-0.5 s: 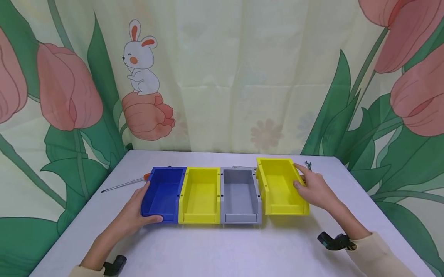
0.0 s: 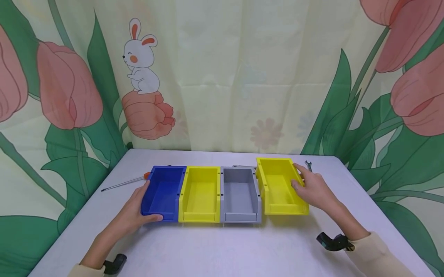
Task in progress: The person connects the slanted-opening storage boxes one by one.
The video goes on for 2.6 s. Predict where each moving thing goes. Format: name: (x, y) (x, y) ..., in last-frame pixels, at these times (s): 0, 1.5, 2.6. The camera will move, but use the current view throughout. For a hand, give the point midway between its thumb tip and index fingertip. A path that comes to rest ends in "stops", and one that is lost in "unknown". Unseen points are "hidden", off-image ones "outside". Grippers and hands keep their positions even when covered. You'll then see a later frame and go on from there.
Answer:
right hand: (296, 174) (263, 175) (260, 182)

